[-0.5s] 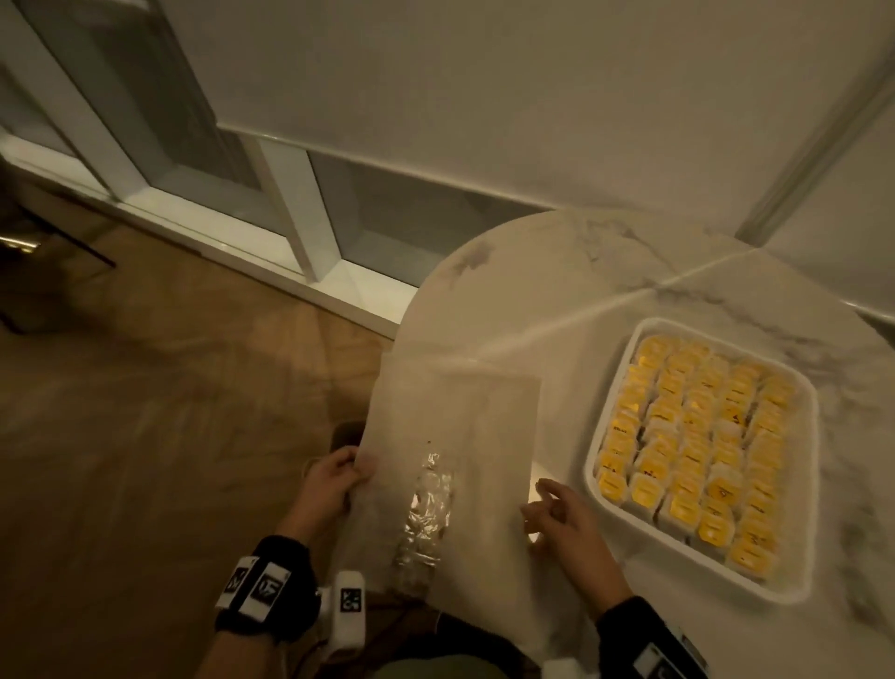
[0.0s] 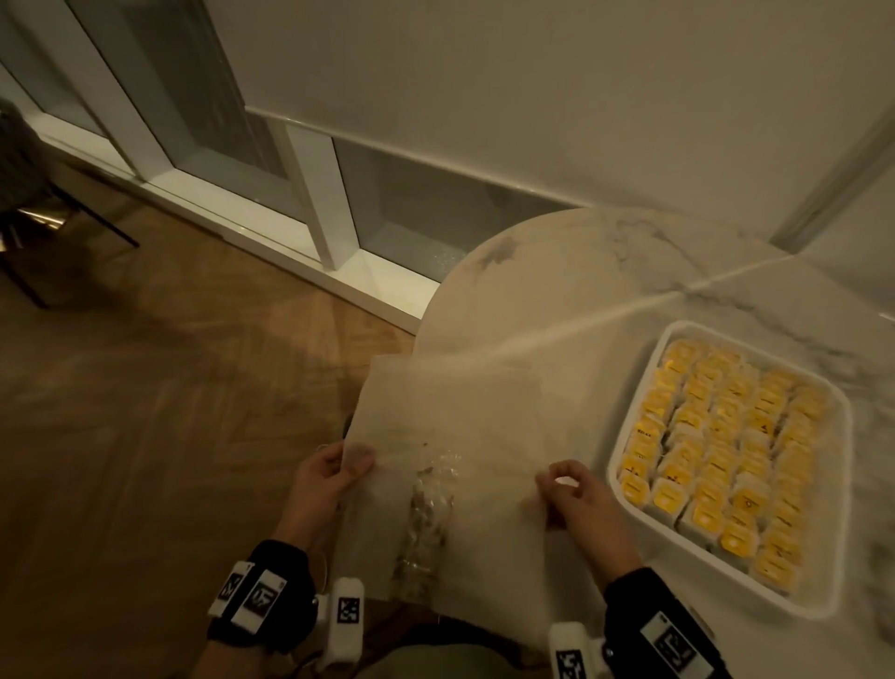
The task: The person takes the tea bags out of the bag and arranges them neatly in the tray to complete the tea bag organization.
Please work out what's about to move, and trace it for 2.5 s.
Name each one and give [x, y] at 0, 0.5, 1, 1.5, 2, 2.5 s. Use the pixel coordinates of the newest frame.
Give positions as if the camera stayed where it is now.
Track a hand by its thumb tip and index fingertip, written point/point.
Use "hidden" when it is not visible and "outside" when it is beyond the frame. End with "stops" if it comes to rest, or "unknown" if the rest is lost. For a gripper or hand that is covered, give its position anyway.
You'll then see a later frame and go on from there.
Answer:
translucent empty pouch with a clear window: [442, 494] [480, 462] [530, 519] [525, 507] [484, 447] [470, 489]
left hand: [381, 455]/[373, 447] [398, 445]/[404, 421] [479, 491]/[481, 452] [470, 487]/[480, 467] [448, 428]/[452, 419] [463, 568]/[434, 510]
right hand: [541, 475]/[540, 484] [575, 485]/[573, 464] [602, 466]/[627, 469] [605, 485]/[598, 487] [510, 484]/[501, 473] [486, 538]/[483, 516]

